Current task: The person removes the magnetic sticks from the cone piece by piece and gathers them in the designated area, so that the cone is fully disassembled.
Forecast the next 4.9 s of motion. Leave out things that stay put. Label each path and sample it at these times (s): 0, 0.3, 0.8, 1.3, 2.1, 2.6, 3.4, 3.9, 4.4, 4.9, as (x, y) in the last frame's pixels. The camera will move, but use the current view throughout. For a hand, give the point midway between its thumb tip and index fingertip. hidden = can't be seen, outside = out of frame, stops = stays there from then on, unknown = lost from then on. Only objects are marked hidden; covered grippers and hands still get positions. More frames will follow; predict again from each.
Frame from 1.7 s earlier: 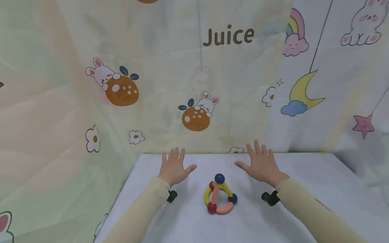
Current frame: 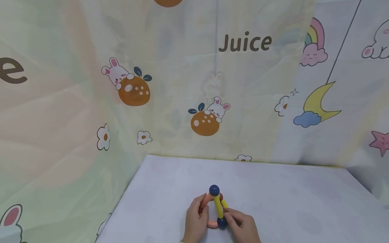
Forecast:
blue magnetic ball: (214, 190) (208, 196) (212, 201) (213, 205) (239, 188) (234, 182) (235, 187) stops
blue magnetic ball: (222, 223) (215, 230) (214, 238) (211, 238) (206, 237) (205, 238) (206, 240) (206, 239) (198, 232) (190, 226)
red magnetic ball: (221, 197) (216, 203) hidden hidden (221, 215) (220, 215) (224, 219) (225, 221) (216, 215) (215, 214)
red magnetic ball: hidden hidden hidden hidden hidden hidden hidden (203, 210) (199, 206) (195, 201)
straight yellow magnetic stick: hidden hidden hidden hidden (211, 205) (213, 205) (215, 202) (238, 208) (235, 218) (231, 220)
straight pink magnetic stick: (207, 199) hidden hidden hidden (201, 199) (202, 201) (205, 200) (194, 195) (186, 192) (189, 189)
straight yellow magnetic stick: (219, 207) (212, 212) hidden hidden (201, 210) (198, 211) (201, 212) (201, 222) (195, 214) (190, 207)
curved yellow magnetic stick: (225, 205) (220, 212) (221, 233) (221, 238) (219, 231) (219, 232) (223, 237) (222, 237) (214, 229) hidden
curved yellow magnetic stick: hidden hidden hidden hidden hidden hidden hidden (214, 210) (210, 205) (204, 203)
curved pink magnetic stick: (213, 225) hidden hidden hidden hidden hidden hidden (199, 233) (192, 223) (185, 214)
left hand: (209, 201) (213, 201) (219, 208) (220, 212) (210, 201) (210, 201) (209, 199) (196, 195) (212, 204) (221, 219)
right hand: (223, 214) (221, 224) (212, 205) (210, 207) (240, 190) (235, 185) (216, 199) (242, 201) (239, 218) (236, 221)

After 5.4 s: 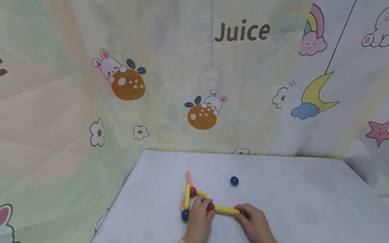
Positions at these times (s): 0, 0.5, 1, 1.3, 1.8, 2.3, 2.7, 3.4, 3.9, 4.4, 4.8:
blue magnetic ball: (185, 215) (182, 214) (182, 214) (183, 214) (183, 214) (175, 202) (175, 190) (183, 186) (185, 186) (185, 189) (188, 188)
red magnetic ball: (211, 207) (208, 206) (208, 209) (208, 208) (208, 209) hidden hidden hidden (178, 209) stops
red magnetic ball: (193, 192) (190, 191) (191, 192) (192, 191) (193, 191) (194, 189) (196, 191) (202, 197) (204, 200) (203, 205) (204, 205)
straight yellow magnetic stick: (227, 211) (246, 199) (262, 186) (263, 183) stops
straight pink magnetic stick: (189, 179) (187, 179) (189, 179) (189, 179) (191, 179) (200, 178) (210, 186) (218, 200) (218, 205) stops
straight yellow magnetic stick: (187, 196) (185, 196) (185, 196) (186, 196) (186, 195) (185, 189) (189, 186) (197, 189) (199, 190) (198, 192) (201, 192)
curved yellow magnetic stick: hidden hidden hidden hidden hidden (178, 211) (172, 201) (177, 195) stops
curved yellow magnetic stick: (203, 194) (200, 193) (201, 194) (201, 194) (202, 194) (200, 196) (197, 202) (200, 207) hidden hidden hidden
curved pink magnetic stick: (182, 204) (179, 202) (180, 202) (180, 202) (181, 202) (180, 192) (184, 190) (193, 186) (194, 186) hidden hidden
left hand: (216, 208) (213, 207) (214, 209) (215, 209) (215, 209) (204, 208) (195, 205) (197, 207) (206, 202) (209, 206) (211, 206)
right hand: (236, 213) (256, 201) (272, 188) (273, 184) (275, 183) (269, 196) (249, 206) (228, 203) (224, 208) (224, 209) (226, 207)

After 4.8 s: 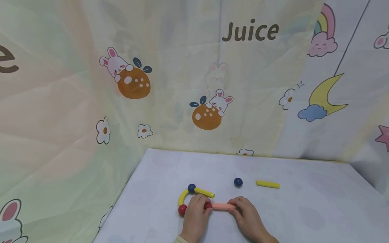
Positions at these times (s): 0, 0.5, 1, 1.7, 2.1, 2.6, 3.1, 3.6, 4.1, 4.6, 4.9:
blue magnetic ball: (191, 188) (190, 187) (191, 187) (190, 187) (192, 187) (198, 190) (199, 190) (199, 190) (198, 190) (208, 193) (208, 193)
red magnetic ball: (182, 210) (180, 208) (180, 207) (180, 207) (179, 207) (181, 205) (181, 205) (181, 205) (181, 205) (188, 204) (187, 199)
red magnetic ball: (208, 206) (205, 205) (205, 204) (205, 205) (204, 205) (205, 210) (204, 210) (204, 209) (204, 210) (209, 215) (203, 212)
straight pink magnetic stick: (223, 207) (228, 207) (262, 194) (270, 193) (270, 194) (262, 194) (264, 193) (269, 192) stops
straight yellow magnetic stick: (205, 192) (202, 192) (203, 192) (202, 192) (203, 193) (208, 198) (208, 198) (208, 198) (208, 198) (217, 202) (223, 197)
curved yellow magnetic stick: (183, 196) (181, 194) (181, 195) (181, 194) (181, 194) (187, 193) (188, 194) (188, 193) (187, 193) (196, 194) (197, 192)
right hand: (230, 208) (234, 207) (269, 197) (278, 194) (280, 195) (265, 205) (277, 198) (282, 195) (275, 198) (219, 206) (229, 200)

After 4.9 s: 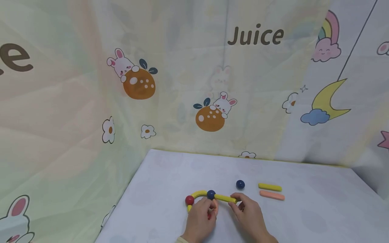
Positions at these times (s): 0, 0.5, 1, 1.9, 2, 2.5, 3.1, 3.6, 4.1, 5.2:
blue magnetic ball: (211, 194) (217, 202) (213, 207) (206, 202) (206, 202) (206, 203) (207, 206) (220, 218) (227, 223) (246, 214)
red magnetic ball: (190, 200) (203, 185) (201, 187) (193, 184) (193, 184) (193, 185) (200, 186) (216, 193) (223, 197) (220, 204)
red magnetic ball: (206, 213) (197, 209) (188, 204) (182, 203) (181, 203) (181, 203) (185, 201) (198, 205) hidden (197, 202)
straight yellow magnetic stick: (226, 198) (234, 205) (229, 211) (263, 203) (267, 204) (273, 204) stops
curved yellow magnetic stick: (199, 193) (213, 190) (211, 193) (203, 190) (203, 190) (203, 190) (207, 193) (223, 204) (231, 206) (233, 204)
curved yellow magnetic stick: hidden (195, 189) (192, 192) (184, 191) (184, 191) (183, 191) (189, 190) (205, 195) (212, 198) (209, 199)
curved pink magnetic stick: (216, 208) (208, 210) hidden hidden hidden hidden hidden hidden (218, 223) (188, 205)
left hand: (217, 211) (202, 203) (218, 207) (211, 203) (211, 203) (211, 203) (214, 206) (221, 215) (224, 224) (190, 203)
right hand: (232, 202) (242, 209) (237, 214) (273, 205) (277, 205) (286, 207) (285, 203) (230, 219) (223, 225) (240, 212)

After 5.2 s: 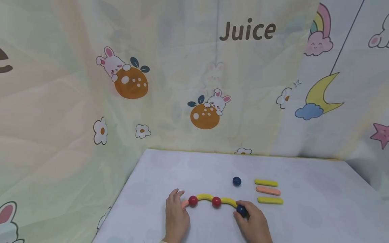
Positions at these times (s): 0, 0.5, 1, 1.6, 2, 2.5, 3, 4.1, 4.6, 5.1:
blue magnetic ball: (242, 211) (223, 220) (221, 221) (219, 187) (216, 181) stops
red magnetic ball: (216, 202) hidden hidden hidden hidden hidden hidden (200, 208) (201, 209) (206, 213)
red magnetic ball: (193, 200) (174, 207) (168, 206) (168, 206) (167, 206) (168, 206) (168, 206) (176, 207) (176, 206) (183, 206)
curved yellow magnetic stick: (229, 201) (214, 210) (206, 211) (204, 212) (205, 211) (205, 211) (205, 212) (229, 209) (248, 211) (249, 213)
curved yellow magnetic stick: (205, 197) (184, 203) (177, 203) (176, 203) (176, 203) (177, 203) (177, 203) (182, 202) (182, 202) (193, 204)
curved pink magnetic stick: (184, 204) (162, 214) (155, 213) (154, 214) (155, 213) (154, 214) (154, 213) (164, 216) (164, 215) (170, 212)
left hand: (186, 202) (213, 214) (206, 210) stops
right hand: (236, 209) (221, 223) (220, 221) (221, 188) (218, 182) (219, 180) (222, 187) (237, 212) (257, 215) (233, 218)

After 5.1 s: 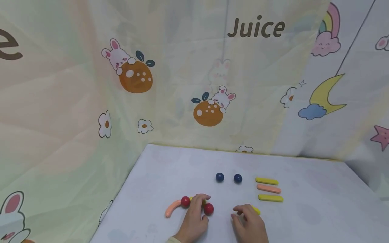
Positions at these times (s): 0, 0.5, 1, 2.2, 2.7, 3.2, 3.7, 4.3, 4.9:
red magnetic ball: (208, 209) (210, 210) (212, 210) (221, 186) (221, 185) (219, 188) stops
red magnetic ball: (185, 202) (186, 202) hidden hidden hidden hidden hidden (205, 209) (202, 205)
curved yellow magnetic stick: (195, 200) (198, 201) (201, 202) (201, 204) (201, 204) (202, 204) (208, 207) (219, 208) (236, 198)
left hand: (209, 209) (208, 209) (199, 203) (198, 204) (198, 205) (199, 205) (207, 207) (210, 210) (206, 207)
right hand: (234, 214) (210, 211) (210, 212) (222, 188) (223, 186) (223, 193) (213, 213) (225, 212) (244, 202)

